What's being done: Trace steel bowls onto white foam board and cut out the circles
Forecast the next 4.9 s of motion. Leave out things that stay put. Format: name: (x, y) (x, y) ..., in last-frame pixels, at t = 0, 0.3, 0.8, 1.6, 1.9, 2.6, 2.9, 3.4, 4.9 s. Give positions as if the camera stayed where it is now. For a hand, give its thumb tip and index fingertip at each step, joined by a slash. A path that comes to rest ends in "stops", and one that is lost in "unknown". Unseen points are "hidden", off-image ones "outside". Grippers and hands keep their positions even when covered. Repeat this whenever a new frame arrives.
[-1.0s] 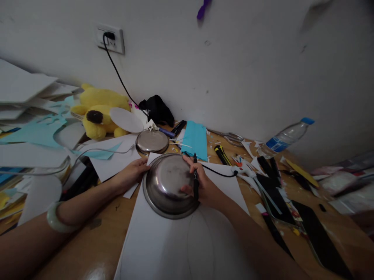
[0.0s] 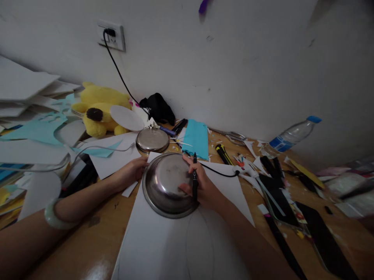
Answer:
black pen: (195, 178) (194, 178) (193, 180) (233, 200) (232, 201) (233, 201) (233, 201) (232, 200) (217, 212)
left hand: (154, 165)/(161, 160) (149, 154)/(155, 161) (160, 186)/(173, 172) (169, 199)/(176, 181) stops
right hand: (182, 186)/(189, 176) (181, 185)/(188, 176) (181, 186)/(188, 177) (224, 188)/(223, 199) (222, 188)/(222, 199) (223, 189)/(224, 201) (222, 190)/(224, 200) (221, 190)/(222, 200) (203, 205)/(208, 214)

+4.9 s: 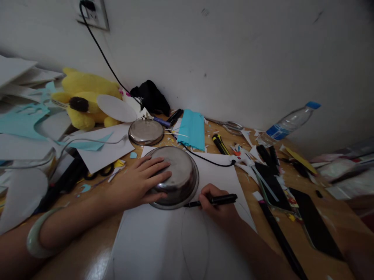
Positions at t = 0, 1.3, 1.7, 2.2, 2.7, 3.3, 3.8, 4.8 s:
large steel bowl: (170, 176) (167, 176) (165, 177) (164, 177) stops
black pen: (212, 201) (194, 137) (186, 133) (163, 130) (157, 131) (150, 133) (154, 126) (132, 142)
right hand: (198, 196)/(203, 203) (189, 136)/(193, 140) (181, 133)/(185, 137) (154, 130)/(159, 134) unknown

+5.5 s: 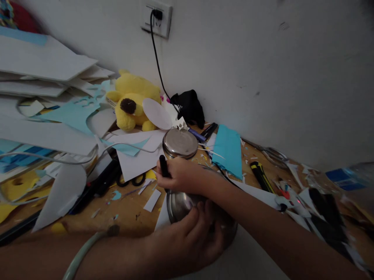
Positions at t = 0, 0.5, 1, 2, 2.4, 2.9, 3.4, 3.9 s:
large steel bowl: (202, 210) (201, 210) (202, 209) (207, 209) (208, 209) (207, 208) (210, 208) (212, 208)
black pen: (165, 171) (159, 189) (155, 191) (171, 243) (180, 275) outside outside (299, 240)
left hand: (210, 238)/(218, 224) (212, 247)/(218, 227) (212, 245)/(222, 226) (188, 205)/(214, 213) (191, 202)/(214, 217) (204, 222)/(211, 214) (203, 218)/(213, 213) (203, 217)/(213, 214)
right hand: (158, 176)/(161, 177) (153, 192)/(153, 188) (151, 197)/(151, 193) unknown

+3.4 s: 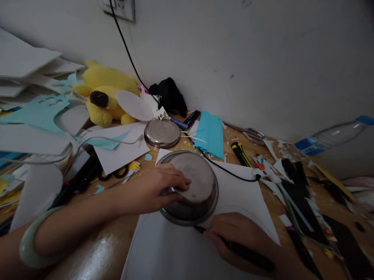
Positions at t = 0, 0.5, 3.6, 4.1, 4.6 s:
large steel bowl: (188, 187) (188, 186) hidden hidden (214, 224)
black pen: (235, 248) (262, 199) hidden hidden (237, 220)
white foam board with traced circles: (202, 233) (202, 233) (202, 233) (215, 232) (167, 227)
left hand: (181, 196)/(190, 191) (180, 196)/(190, 191) (154, 144)/(162, 142) (164, 162)/(164, 147) (149, 150)/(155, 139)
right hand: (214, 229)/(210, 243) (242, 188)/(236, 197) unknown

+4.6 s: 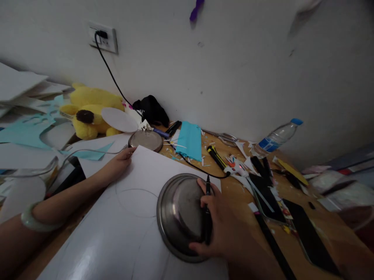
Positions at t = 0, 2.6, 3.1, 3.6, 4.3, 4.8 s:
large steel bowl: (190, 216) (193, 205) (193, 204) (191, 208) (196, 187) (193, 190)
black pen: (207, 210) (221, 193) (240, 183) (222, 190) (225, 184) (224, 187)
white foam board with traced circles: (146, 222) hidden hidden (148, 209) (159, 164) (159, 164)
right hand: (197, 248)/(203, 210) (211, 212)/(220, 196) (227, 219)/(237, 189) (210, 219)/(221, 197) (212, 203)/(217, 194) (210, 212)/(221, 194)

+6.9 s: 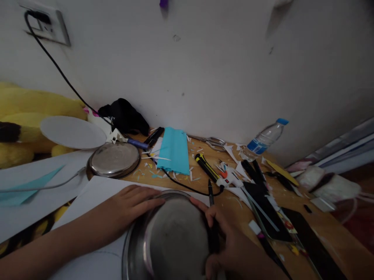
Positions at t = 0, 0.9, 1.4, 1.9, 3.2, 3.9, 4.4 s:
black pen: (213, 219) (216, 219) (215, 217) (229, 208) (226, 186) (183, 171) (186, 174)
left hand: (143, 207)/(162, 196) (138, 216)/(157, 200) (138, 215)/(157, 202) (140, 209)/(158, 200) (152, 277)/(179, 233) outside/(179, 237) outside/(179, 238)
right hand: outside/(210, 228) outside/(215, 229) (209, 270)/(215, 225) (234, 233)/(225, 214) (217, 185)/(212, 184) (180, 166)/(178, 175) (184, 167)/(182, 176)

